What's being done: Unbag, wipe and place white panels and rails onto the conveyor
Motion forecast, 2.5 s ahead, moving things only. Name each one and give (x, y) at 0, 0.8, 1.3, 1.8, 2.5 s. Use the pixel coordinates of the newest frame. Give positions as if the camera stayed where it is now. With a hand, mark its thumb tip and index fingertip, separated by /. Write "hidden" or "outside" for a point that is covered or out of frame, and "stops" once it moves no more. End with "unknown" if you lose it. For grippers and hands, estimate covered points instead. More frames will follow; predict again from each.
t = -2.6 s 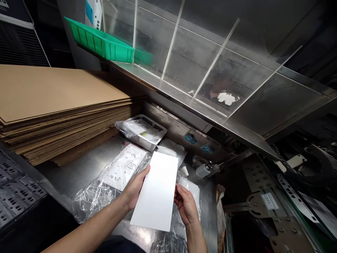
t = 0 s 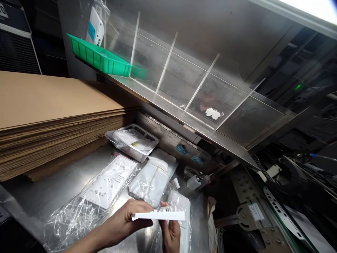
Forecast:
white plastic panel with port holes: (159, 214) (148, 204) (151, 201) (154, 202) (155, 204)
right hand: (163, 217)/(164, 205) (165, 211)/(163, 211) (168, 208)/(166, 207) (165, 206)/(161, 204) (159, 211)/(151, 207)

